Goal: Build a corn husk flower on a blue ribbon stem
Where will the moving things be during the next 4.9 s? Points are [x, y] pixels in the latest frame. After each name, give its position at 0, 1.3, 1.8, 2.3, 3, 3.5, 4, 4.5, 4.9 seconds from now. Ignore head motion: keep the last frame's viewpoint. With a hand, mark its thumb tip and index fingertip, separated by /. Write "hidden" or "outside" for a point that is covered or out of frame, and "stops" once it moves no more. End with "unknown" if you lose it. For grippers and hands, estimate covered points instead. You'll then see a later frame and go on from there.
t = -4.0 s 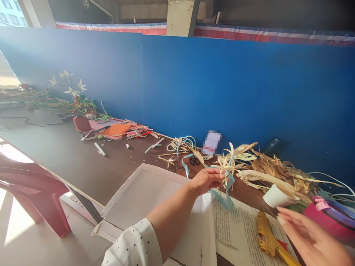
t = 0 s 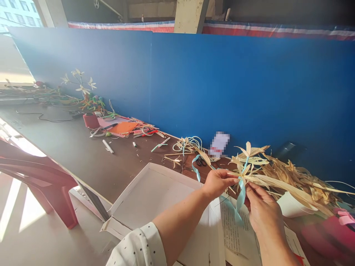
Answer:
corn husk flower sprig with blue ribbon stem: [242, 175] [255, 180] [285, 175] [262, 175] [238, 169] [242, 171] [240, 169] [238, 170] [235, 170]
left hand: [243, 182]/[240, 178] [241, 180]/[239, 177] [233, 181]/[237, 180] [191, 146]/[185, 143] [233, 179]/[230, 171] [229, 176]/[232, 173] [239, 175]/[236, 173] [238, 175]/[233, 173] [237, 174]/[232, 174]
right hand: [244, 182]/[244, 179] [251, 184]/[252, 185] [279, 177]/[281, 175] [258, 177]/[259, 177] [238, 173]/[241, 173] [239, 173]/[240, 174] [240, 174]/[238, 171] [238, 175]/[237, 171] [236, 175]/[236, 172]

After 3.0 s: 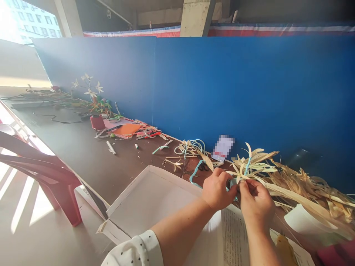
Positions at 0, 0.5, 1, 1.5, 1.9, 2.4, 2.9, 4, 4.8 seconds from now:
left hand: [237, 187]/[233, 178] [232, 183]/[235, 180] [243, 183]/[240, 180] [241, 183]/[236, 180] [240, 182]/[235, 181] [242, 183]/[236, 183] [240, 181]/[238, 180] [243, 181]/[240, 182] [243, 182]/[242, 182]

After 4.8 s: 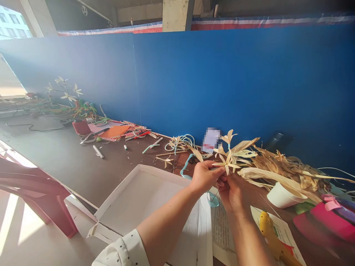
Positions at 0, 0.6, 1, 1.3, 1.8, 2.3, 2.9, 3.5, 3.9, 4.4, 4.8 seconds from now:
left hand: [227, 169]/[226, 169] [224, 170]/[225, 170] [224, 169]/[224, 169] [224, 169]/[225, 169] [220, 169]/[224, 170] [218, 171]/[223, 171] [218, 172]/[223, 170] stops

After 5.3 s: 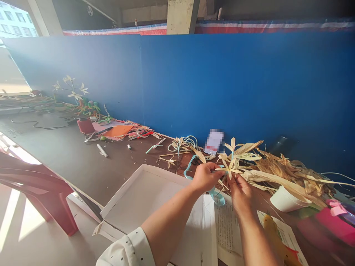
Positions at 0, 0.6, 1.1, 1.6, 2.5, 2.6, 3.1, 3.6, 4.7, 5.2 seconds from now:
left hand: [224, 172]/[222, 173] [228, 175]/[225, 175] [232, 175]/[230, 174] [230, 173]/[225, 177] [227, 174]/[224, 176] [226, 174]/[223, 176] [229, 175]/[222, 168] [226, 174]/[226, 172] [234, 179]/[230, 176] [231, 175]/[228, 174]
right hand: [229, 175]/[224, 174] [227, 178]/[224, 177] [228, 176]/[227, 171] [231, 176]/[230, 171] [229, 176]/[228, 173] [230, 176]/[228, 174] [229, 176]/[229, 177] [230, 177]/[230, 178] [233, 177]/[231, 175] [235, 174]/[232, 175]

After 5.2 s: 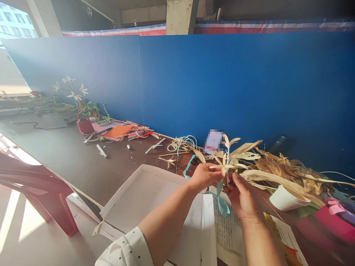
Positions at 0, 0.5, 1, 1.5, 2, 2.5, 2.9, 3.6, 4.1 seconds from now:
right hand: [234, 174]/[231, 175] [231, 175]/[231, 174] [232, 175]/[230, 175] [232, 174]/[229, 173] [231, 175]/[232, 172] [232, 173]/[233, 172] [233, 173]/[233, 175] [233, 174]/[230, 167] [228, 177]/[227, 175]

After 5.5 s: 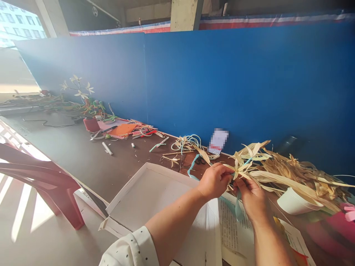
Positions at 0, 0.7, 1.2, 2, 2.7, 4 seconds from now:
right hand: [235, 176]/[233, 178] [240, 174]/[237, 171] [239, 176]/[238, 174] [237, 175]/[236, 172] [236, 174]/[236, 175] [236, 176]/[236, 175]

